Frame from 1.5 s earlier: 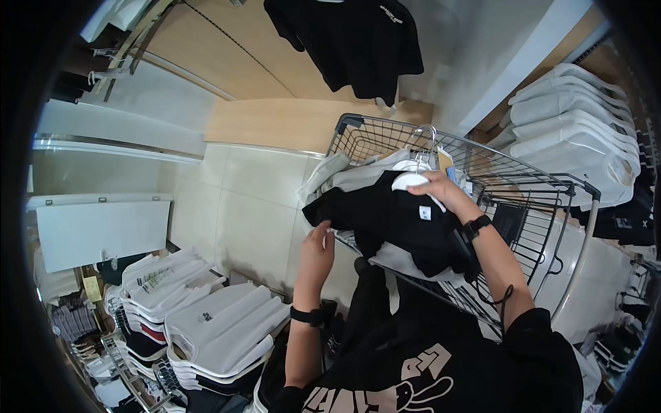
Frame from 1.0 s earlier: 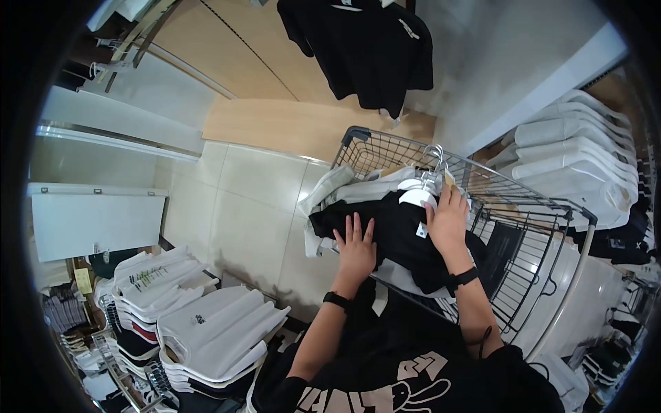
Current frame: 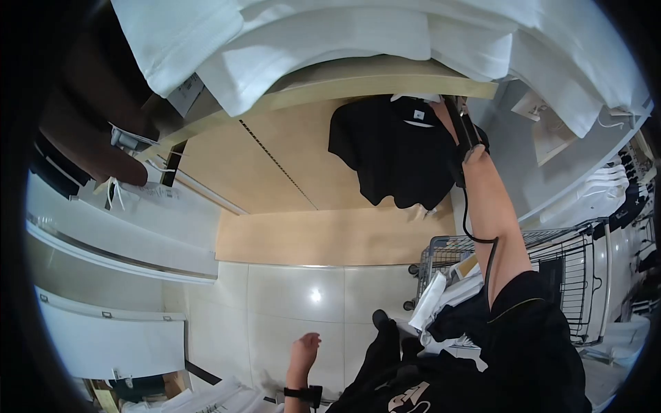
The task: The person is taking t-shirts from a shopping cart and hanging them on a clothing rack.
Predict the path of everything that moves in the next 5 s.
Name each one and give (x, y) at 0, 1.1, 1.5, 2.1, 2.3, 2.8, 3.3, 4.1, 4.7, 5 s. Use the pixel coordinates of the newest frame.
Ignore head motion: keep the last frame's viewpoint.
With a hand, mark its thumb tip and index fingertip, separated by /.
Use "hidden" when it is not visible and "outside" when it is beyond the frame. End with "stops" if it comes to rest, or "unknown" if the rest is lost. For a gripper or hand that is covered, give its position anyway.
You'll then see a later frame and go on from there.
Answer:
black t-shirt with tags on white hanger: (398, 150) (377, 268) (327, 308) (329, 378) (338, 383) (348, 380) (352, 378) (393, 372) (355, 371) (378, 365)
left hand: (315, 335)/(318, 334) (345, 309)/(338, 301) (296, 383)/(298, 366) outside outside outside outside outside outside outside
right hand: (439, 101)/(443, 90) (495, 247)/(483, 226) (382, 371)/(379, 340) outside outside outside outside outside outside outside

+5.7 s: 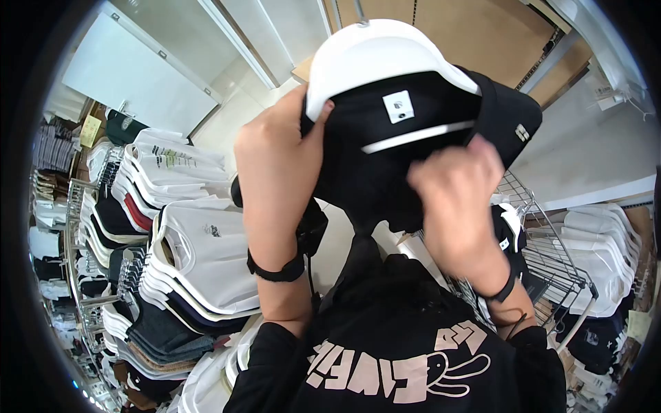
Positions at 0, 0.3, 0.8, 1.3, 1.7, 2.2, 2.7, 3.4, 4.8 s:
black t-shirt with tags on white hanger: (382, 170) (387, 150) (312, 71) (286, 90) (274, 90) (277, 54) (349, 49) (313, 40) (293, 36)
left hand: (324, 104)/(307, 89) (298, 90)/(274, 88) (151, 78)/(152, 76) (137, 85)/(143, 87) (136, 105)/(141, 109) (146, 93)/(153, 85) (157, 100)/(165, 99) (160, 50)/(167, 53) (175, 6)/(172, 17)
right hand: (433, 195)/(422, 173) (480, 94)/(505, 51) (394, 158)/(390, 156) (412, 235)/(403, 221) (432, 221)/(428, 215) (386, 104)/(368, 93) (539, 41)/(522, 27) (447, 95)/(424, 114) (406, 136)/(399, 121)

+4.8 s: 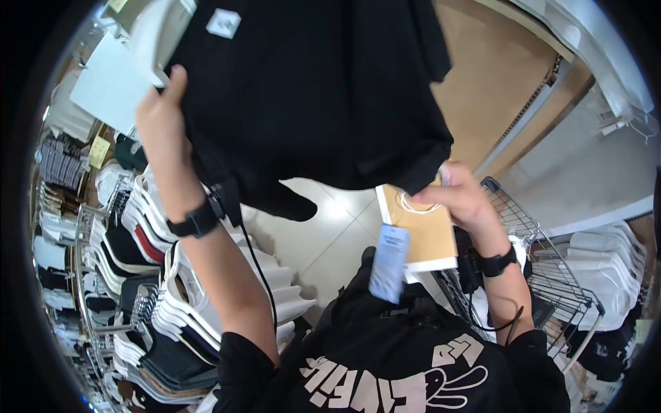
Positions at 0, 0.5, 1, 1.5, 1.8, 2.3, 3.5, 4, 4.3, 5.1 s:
black t-shirt with tags on white hanger: (305, 103) (443, 102) (410, 102) (383, 91) (375, 184) (381, 97) (358, 101) (327, 101) (321, 104) (313, 173)
left hand: (180, 60)/(178, 68) (366, 164)/(368, 168) (381, 166)/(384, 163) (365, 154)/(377, 151) (358, 158)/(359, 146) (363, 155)/(385, 155) (367, 173)/(372, 160) (360, 164)/(360, 149) (354, 165)/(355, 150) (299, 107)/(306, 111)
right hand: (415, 198)/(408, 183) (420, 134)/(417, 129) (414, 125)/(410, 129) (421, 124)/(393, 106) (421, 118)/(411, 107) (391, 128)/(391, 127) (393, 96)/(384, 105) (379, 151)/(398, 106) (373, 149)/(393, 105) (374, 188)/(378, 173)

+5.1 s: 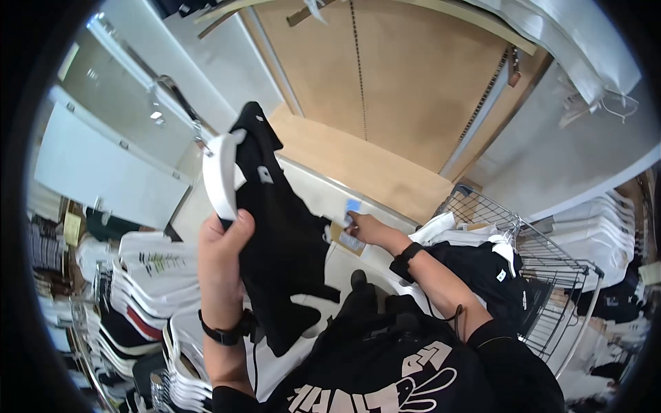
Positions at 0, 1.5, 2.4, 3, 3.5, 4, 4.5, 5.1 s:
black t-shirt with tags on white hanger: (281, 243) (388, 159) (422, 151) (463, 131) (461, 131) (474, 133) (486, 117) (472, 124)
left hand: (244, 207)/(254, 206) (356, 192)/(359, 173) (406, 191)/(403, 177) (455, 132)/(451, 127) (470, 153)/(466, 152) (442, 170)/(435, 170) (396, 199)/(393, 203) (391, 202)/(389, 206)
right hand: (346, 230)/(346, 212) (466, 134)/(471, 137) (505, 143)/(497, 145) (510, 78)/(516, 78) (504, 85)/(507, 82) (515, 78)/(517, 75) (513, 79)/(515, 71) (506, 85)/(510, 78)

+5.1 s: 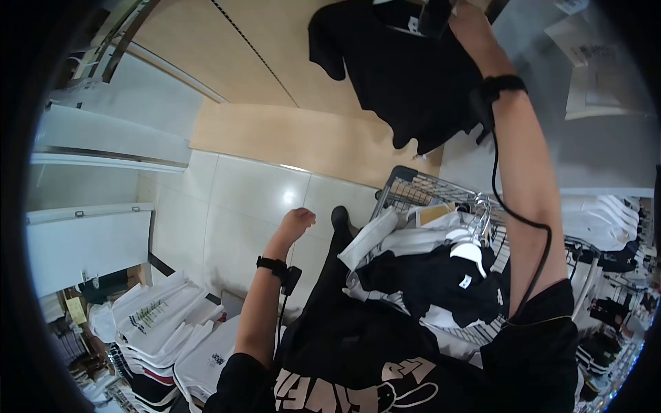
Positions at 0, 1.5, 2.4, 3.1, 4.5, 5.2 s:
black t-shirt on white hanger: (434, 283) (316, 268) (292, 161) (408, 86) (329, 14) (329, 14)
black t-shirt with tags on white hanger: (408, 74) (492, 60) stops
light grey t-shirt on white hanger: (446, 322) (446, 322) (446, 322) (446, 322) (440, 290) (451, 308)
left hand: (312, 214)/(313, 217) (319, 243)/(309, 210) (305, 176)/(295, 170) (372, 137)/(358, 144) (409, 262)/(409, 254) (400, 273)/(398, 244)

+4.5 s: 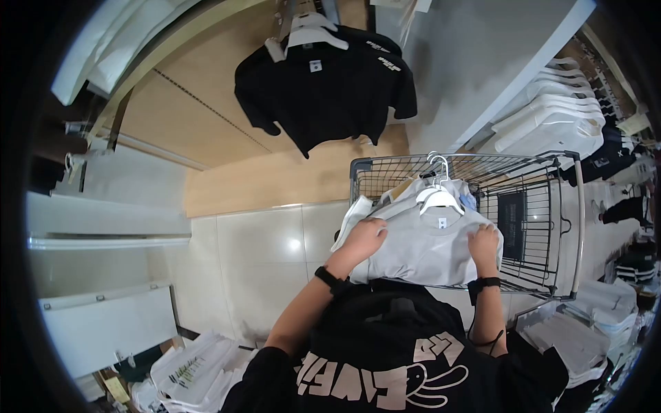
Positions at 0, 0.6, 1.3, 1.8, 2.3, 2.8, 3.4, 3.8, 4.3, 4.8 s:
light grey t-shirt on white hanger: (426, 246) (432, 248) (336, 231) (230, 208) (303, 172) (322, 99) (307, 108) (333, 118) stops
left hand: (384, 228)/(383, 223) (380, 241)/(369, 216) unknown
right hand: (470, 235)/(481, 225) (483, 215)/(484, 203) unknown

